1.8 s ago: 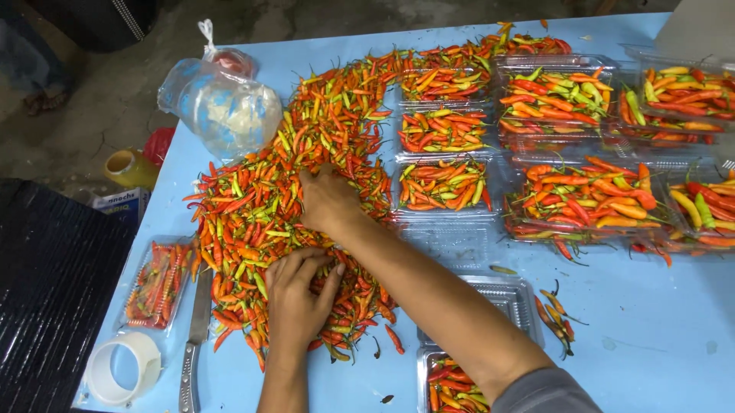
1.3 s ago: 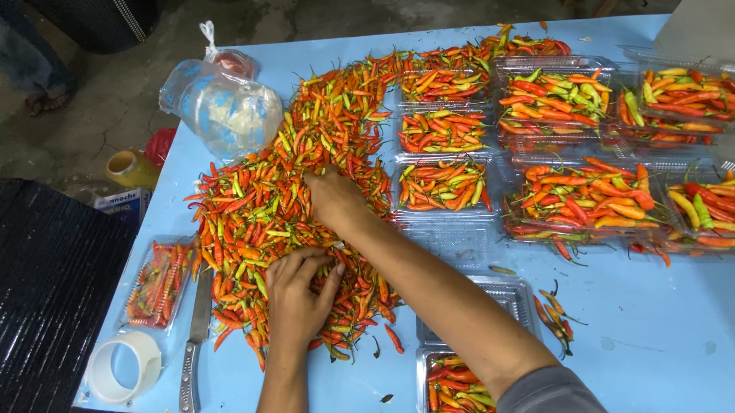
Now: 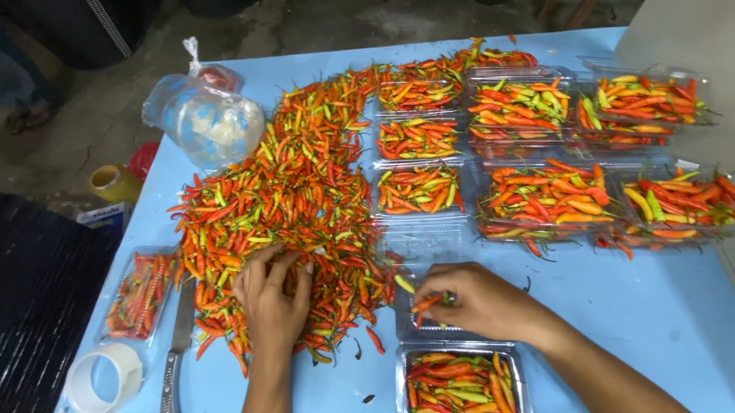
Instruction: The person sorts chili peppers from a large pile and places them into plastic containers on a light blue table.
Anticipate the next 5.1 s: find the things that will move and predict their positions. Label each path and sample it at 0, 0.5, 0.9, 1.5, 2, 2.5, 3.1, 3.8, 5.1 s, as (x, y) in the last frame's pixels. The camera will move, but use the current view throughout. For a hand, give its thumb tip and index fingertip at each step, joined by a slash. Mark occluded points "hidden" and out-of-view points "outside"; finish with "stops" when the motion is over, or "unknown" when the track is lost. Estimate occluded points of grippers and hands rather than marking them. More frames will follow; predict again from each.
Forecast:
light green chili pepper: (404, 283) (427, 294) (445, 302) (471, 314) (477, 311) (488, 317) (506, 333) (473, 314) (441, 399)
red-orange chili pepper: (426, 304) (456, 316) (452, 322) (450, 309) stops
left hand: (309, 267)/(299, 256) (436, 324)/(440, 309) (443, 314)/(445, 306) (437, 313)/(443, 303) (442, 321)/(446, 306) (439, 317)/(444, 306) (437, 319)/(441, 308) (440, 313)/(444, 303) (420, 383)/(424, 374)
right hand: (424, 313)/(413, 308) (464, 319)/(448, 317) (462, 321)/(449, 317) (490, 316)/(468, 295) (490, 314)/(479, 290) (508, 315)/(502, 293) (517, 324)/(508, 304) (491, 330)/(486, 323) outside/(456, 406)

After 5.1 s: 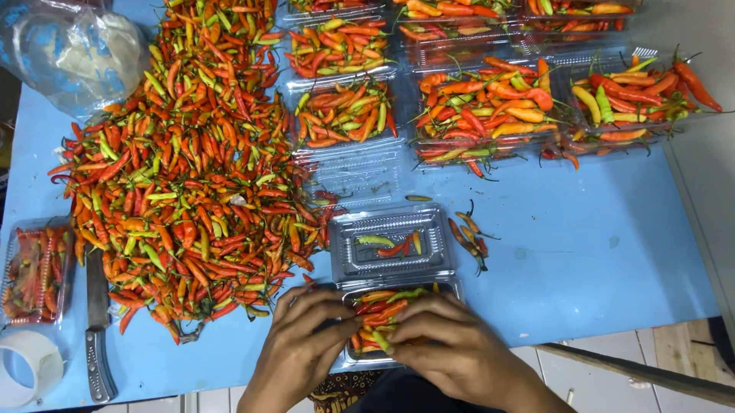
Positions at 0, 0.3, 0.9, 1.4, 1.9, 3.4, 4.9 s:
light green chili pepper: (382, 342) (363, 338) stops
slender pale green chili pepper: (374, 241) (374, 241) (374, 241) (374, 241) (374, 241) (383, 237) (378, 310)
small yellow-orange chili pepper: (417, 242) (417, 242) (417, 240) (417, 239) (440, 264) hidden hidden
left hand: (357, 332)/(361, 322) (357, 320)/(361, 310) (377, 282)/(383, 270) (381, 257)/(395, 253) (370, 270)/(367, 255) (370, 248)/(371, 247) (371, 320)/(367, 305)
right hand: (394, 361)/(390, 353) (379, 355)/(377, 350) (421, 249)/(423, 241) (418, 245)/(423, 240) (447, 268)/(449, 249) (415, 253)/(408, 258) (429, 324)/(426, 316)

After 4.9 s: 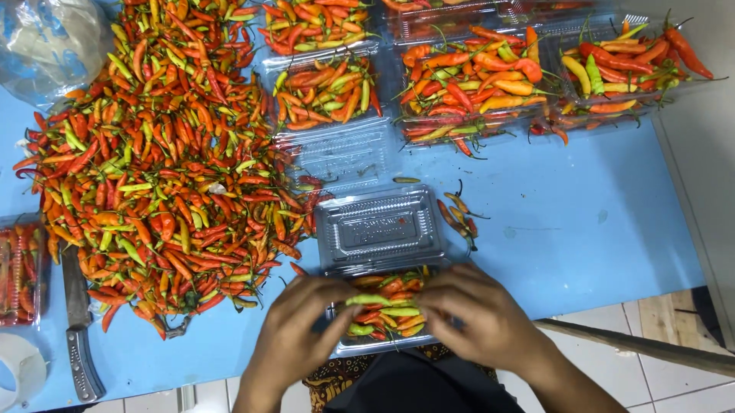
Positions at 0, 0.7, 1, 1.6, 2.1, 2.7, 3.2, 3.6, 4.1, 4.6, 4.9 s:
slender pale green chili pepper: (367, 299) (380, 311) (373, 311) stops
left hand: (360, 310)/(355, 294) (366, 324)/(365, 310) (359, 324)/(356, 309) (356, 322)/(353, 305) (357, 323)/(352, 305) (353, 322)/(350, 305) (172, 181)/(163, 167) (155, 175)/(138, 166) (150, 176)/(140, 168) stops
right hand: (420, 310)/(416, 303) (417, 230)/(415, 229) (411, 225)/(407, 229) (437, 234)/(434, 224) (418, 224)/(403, 221) (474, 222)/(464, 206) (433, 249)/(419, 229) (310, 217)/(299, 217) (170, 132)/(150, 137) (194, 120)/(156, 132) (201, 130)/(163, 137)

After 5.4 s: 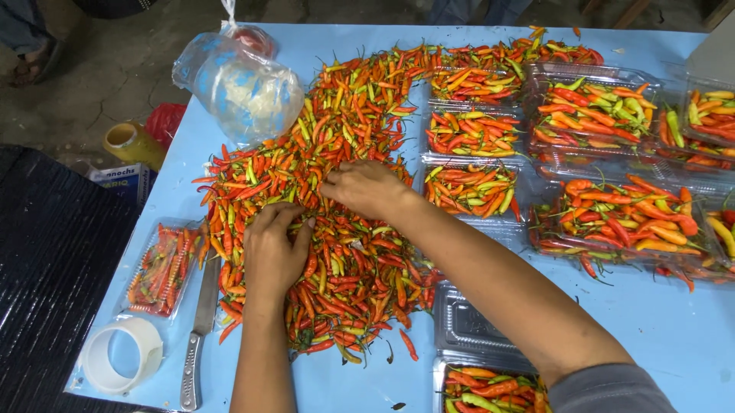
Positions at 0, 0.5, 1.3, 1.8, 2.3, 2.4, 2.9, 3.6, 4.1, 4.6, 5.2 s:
small bunch of red chili peppers: hidden hidden (471, 327) (494, 342) (498, 331) stops
left hand: (311, 220)/(306, 211) (313, 221)/(305, 212) (309, 221)/(304, 210) (269, 206)/(268, 198) (260, 191)/(254, 169) (261, 191)/(254, 167) (284, 191)/(260, 166) (280, 194)/(275, 179) (299, 210)/(281, 183) (284, 215)/(283, 189) (283, 203)/(277, 188)
right hand: (356, 189)/(326, 191) (352, 197)/(335, 201) (474, 322)/(479, 327) (509, 348)/(489, 331) (530, 359)/(516, 332) (533, 358)/(520, 331) (535, 356)/(524, 329) (541, 357)/(532, 333) (544, 355)/(536, 333) (546, 353)/(539, 334) (550, 351)/(543, 333)

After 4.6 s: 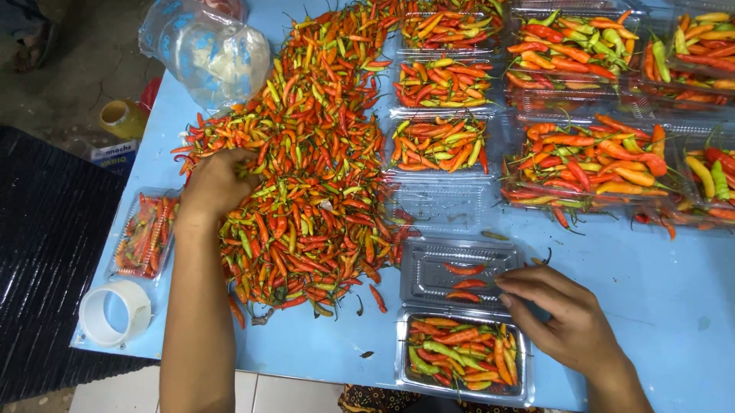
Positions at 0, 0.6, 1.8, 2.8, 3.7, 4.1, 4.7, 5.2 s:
curved yellow-green chili pepper: hidden hidden (465, 263) (481, 284) (475, 294) (482, 293) (476, 289) (477, 289)
orange chili pepper: hidden hidden hidden hidden (478, 273) (481, 271) (476, 269) (463, 259)
left hand: (256, 180)/(255, 155) (254, 167)/(247, 153) (456, 274)/(473, 257) (458, 290)/(473, 287) (457, 297)/(469, 289) (460, 283)/(470, 280) (453, 274)/(463, 280) (443, 260)/(450, 256)
right hand: (504, 302)/(497, 283) (509, 300)/(501, 283) (510, 295)/(504, 279) (500, 291)/(493, 281) (494, 297)/(483, 291) (502, 294)/(487, 286) stops

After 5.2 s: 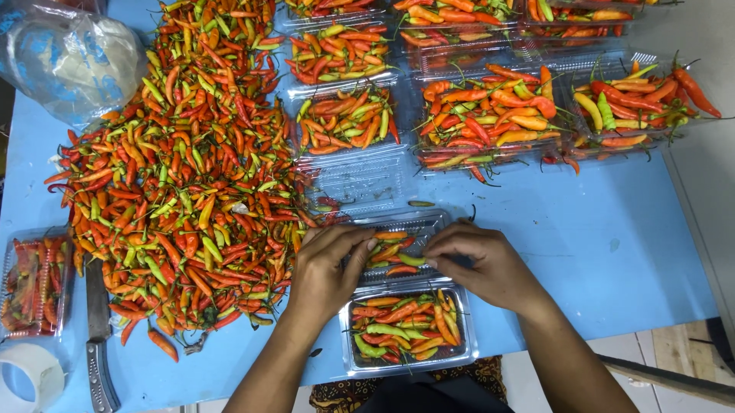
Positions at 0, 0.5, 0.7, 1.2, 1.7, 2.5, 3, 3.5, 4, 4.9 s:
small bunch of red chili peppers: (401, 267) (401, 267) (401, 267) (401, 267) (401, 267) (401, 267) (401, 267) (408, 258) (410, 254) hidden
curved yellow-green chili pepper: (412, 260) (427, 241) (427, 242) (429, 310) (416, 320) (422, 323) stops
orange chili pepper: (390, 235) (387, 232) (386, 234) (378, 288) (385, 313) hidden hidden hidden hidden hidden
tapered orange chili pepper: (387, 252) (387, 252) (387, 252) (387, 252) (387, 252) (387, 252) (387, 255) (384, 255) (384, 249) (391, 336)
left hand: (370, 241)/(377, 235) (366, 238)/(369, 235) (367, 240)/(369, 238) (354, 293)/(360, 285) (375, 326)/(376, 310) (368, 271)/(369, 262) (372, 269)/(363, 262) (369, 265)/(363, 265) (369, 267)/(369, 270) (371, 338)/(367, 333)
right hand: (431, 260)/(421, 255) (447, 236)/(441, 226) (450, 234)/(442, 225) (447, 314)/(436, 308) (441, 335)/(427, 326) (431, 261)/(430, 259) (432, 255)/(433, 258) (433, 252)/(438, 257) (438, 245)/(445, 259) (450, 347)/(452, 338)

